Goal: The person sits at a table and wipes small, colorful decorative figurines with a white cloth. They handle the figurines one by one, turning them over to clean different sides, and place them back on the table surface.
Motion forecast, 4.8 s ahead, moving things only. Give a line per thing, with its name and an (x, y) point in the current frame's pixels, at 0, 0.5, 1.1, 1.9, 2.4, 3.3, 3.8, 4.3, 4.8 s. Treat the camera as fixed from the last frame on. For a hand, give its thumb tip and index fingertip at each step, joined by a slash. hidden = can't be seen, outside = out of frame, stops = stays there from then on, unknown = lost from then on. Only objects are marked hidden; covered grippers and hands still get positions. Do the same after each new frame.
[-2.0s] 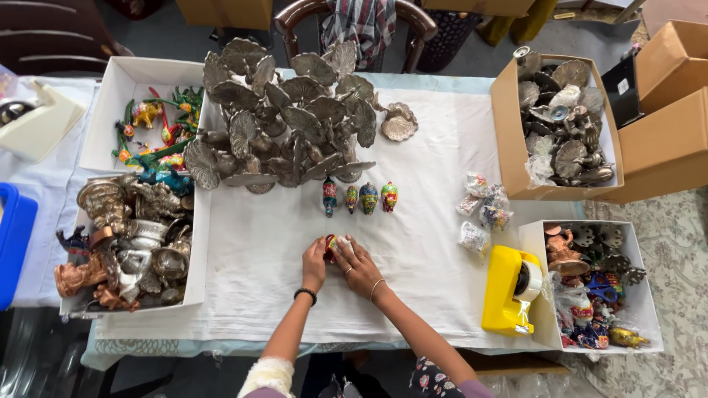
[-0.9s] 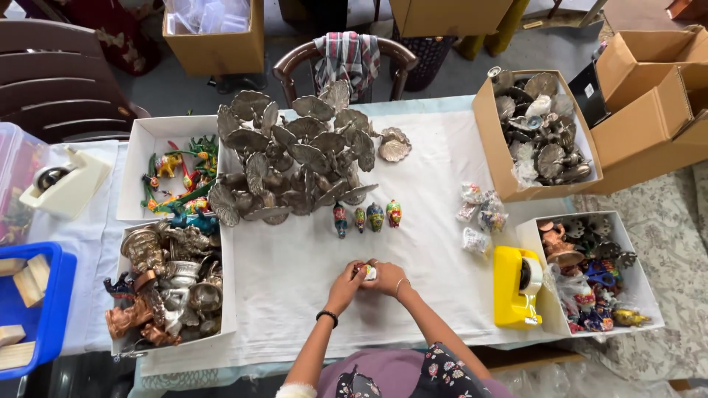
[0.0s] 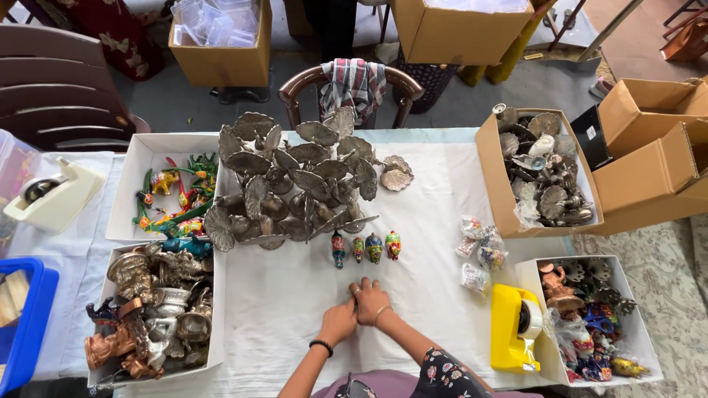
small white cloth: hidden hidden (360, 301) (358, 292) (366, 287) (380, 295) (395, 273) (356, 298) (357, 298)
right hand: (359, 308)/(354, 286) (363, 325)/(361, 294) (365, 302)/(365, 283) (360, 294)/(358, 284) (362, 295)/(358, 286) (379, 295)/(378, 285) (387, 271)/(400, 261) (369, 307)/(368, 297) (362, 309)/(367, 303)

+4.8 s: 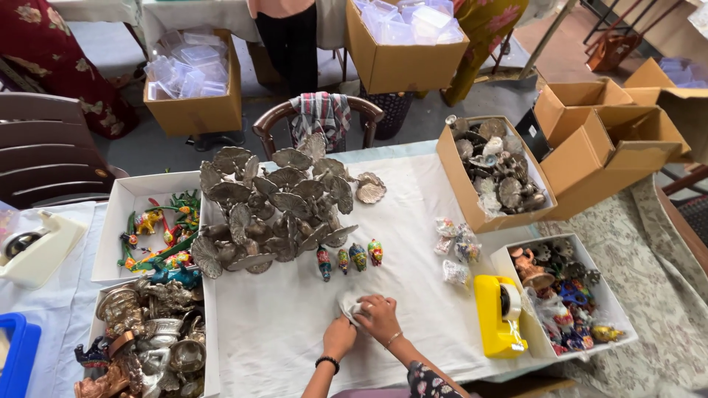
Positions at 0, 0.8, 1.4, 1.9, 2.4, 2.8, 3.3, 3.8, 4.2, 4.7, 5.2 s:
small white cloth: (350, 305) (348, 307) (347, 312) (354, 317) (360, 315) (363, 311) (355, 315) (360, 315) (357, 317) (366, 302) (353, 310)
right hand: (356, 314)/(360, 308) (354, 308)/(358, 306) (359, 325)/(345, 301) (361, 343)/(356, 303) (358, 340)/(361, 300) (361, 342)/(363, 300) (356, 340)/(358, 306) (373, 321)/(363, 312) (368, 321)/(360, 314) (367, 310)/(366, 303) (362, 313)/(360, 306)

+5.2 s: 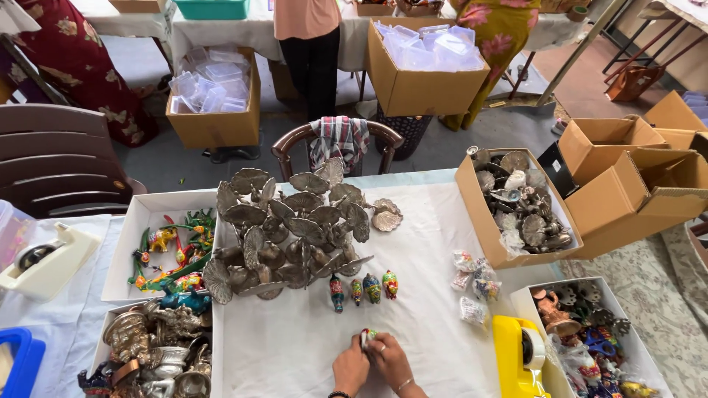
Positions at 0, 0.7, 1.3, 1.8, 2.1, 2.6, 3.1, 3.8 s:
small white cloth: (366, 341) (372, 344) (375, 341) (372, 348) (374, 337) (369, 329) (369, 332) (397, 331)
left hand: (364, 348)/(359, 334) (366, 347)/(361, 336) (366, 344)/(360, 336) (365, 345)/(357, 339) (365, 343)/(355, 337) (362, 334)/(353, 326) (363, 340)/(363, 334) (384, 333)/(385, 326)
right hand: (375, 345)/(374, 337) (377, 346)/(375, 337) (377, 338)/(375, 328) (377, 345)/(373, 332) (377, 338)/(372, 326) (376, 339)/(370, 329) (376, 347)/(370, 335) (403, 328)/(401, 325)

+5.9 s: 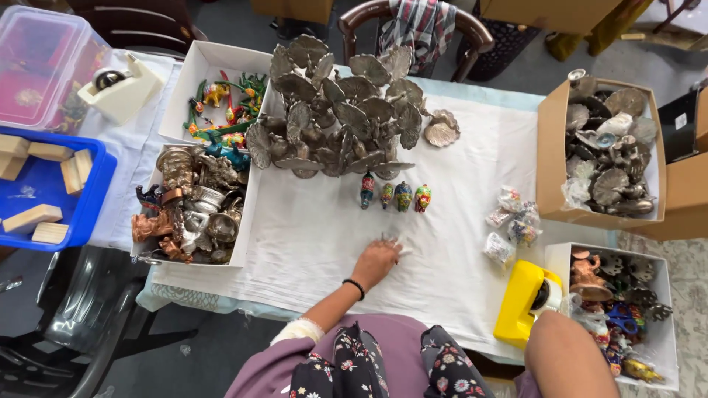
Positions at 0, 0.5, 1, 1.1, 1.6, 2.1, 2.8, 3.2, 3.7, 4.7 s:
red painted elephant figurine: hidden hidden hidden hidden hidden hidden (404, 242) (384, 242) (386, 246) (394, 254)
small white cloth: (395, 245) (400, 254) (399, 254) (402, 252) (394, 250) (391, 245) (418, 248) (392, 231) (412, 245) (415, 241)
left hand: (396, 257)/(400, 246) (392, 263)/(400, 260) (389, 262)/(388, 266) (391, 259)/(389, 264) (398, 259)/(393, 240) (391, 260)/(383, 234) (395, 251)/(400, 247) (392, 249)/(387, 238) (389, 253)/(388, 240) (390, 248)/(393, 253)

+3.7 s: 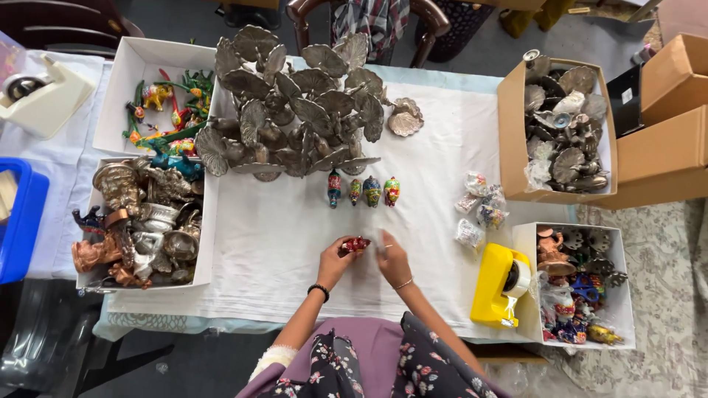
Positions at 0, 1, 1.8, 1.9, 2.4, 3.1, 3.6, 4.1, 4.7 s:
red painted elephant figurine: (354, 245) (363, 253) (359, 256) (358, 263) (348, 254) (367, 257) (366, 264) (360, 259) (361, 260)
small white cloth: (379, 243) (383, 238) (368, 272) (365, 285) (364, 224) (376, 275) (370, 276) (381, 265) (345, 261)
left hand: (358, 253)/(355, 239) (358, 248)/(362, 252) (353, 245)/(362, 255) (357, 247)/(358, 266) (344, 238)/(357, 252) (355, 247)/(360, 253) (361, 257)/(364, 251) (358, 259)/(363, 249) (342, 251)/(350, 254)
right hand: (376, 249)/(378, 230) (381, 253)/(378, 231) (353, 257)/(357, 255) (353, 260)/(358, 260) (370, 252)/(373, 228) (375, 241)/(374, 255) (375, 242)/(377, 261) (388, 241)/(386, 258) (354, 270)/(344, 249)

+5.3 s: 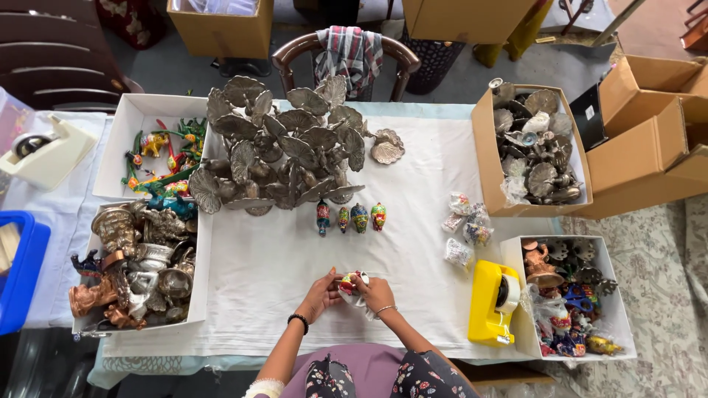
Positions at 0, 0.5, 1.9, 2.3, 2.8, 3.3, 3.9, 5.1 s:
red painted elephant figurine: (351, 283) (336, 287) (352, 290) (338, 291) (347, 277) (355, 263) (351, 266) (336, 273)
small white cloth: (356, 296) (358, 279) (368, 290) (381, 260) (346, 270) (390, 255) (351, 257) (356, 273)
left hand: (332, 267)/(347, 277) (331, 268)/(339, 275) (346, 277)/(351, 288) (337, 276)/(346, 282) (320, 263)/(346, 276) (352, 267)/(351, 259) (345, 269)/(346, 267) (346, 274)/(339, 267)
right hand: (350, 276)/(359, 292) (366, 286)/(358, 279) (353, 278)/(363, 286) (379, 265)/(378, 246) (349, 282)/(344, 262) (391, 252)/(393, 255) (346, 292)/(348, 249) (360, 268)/(363, 267)

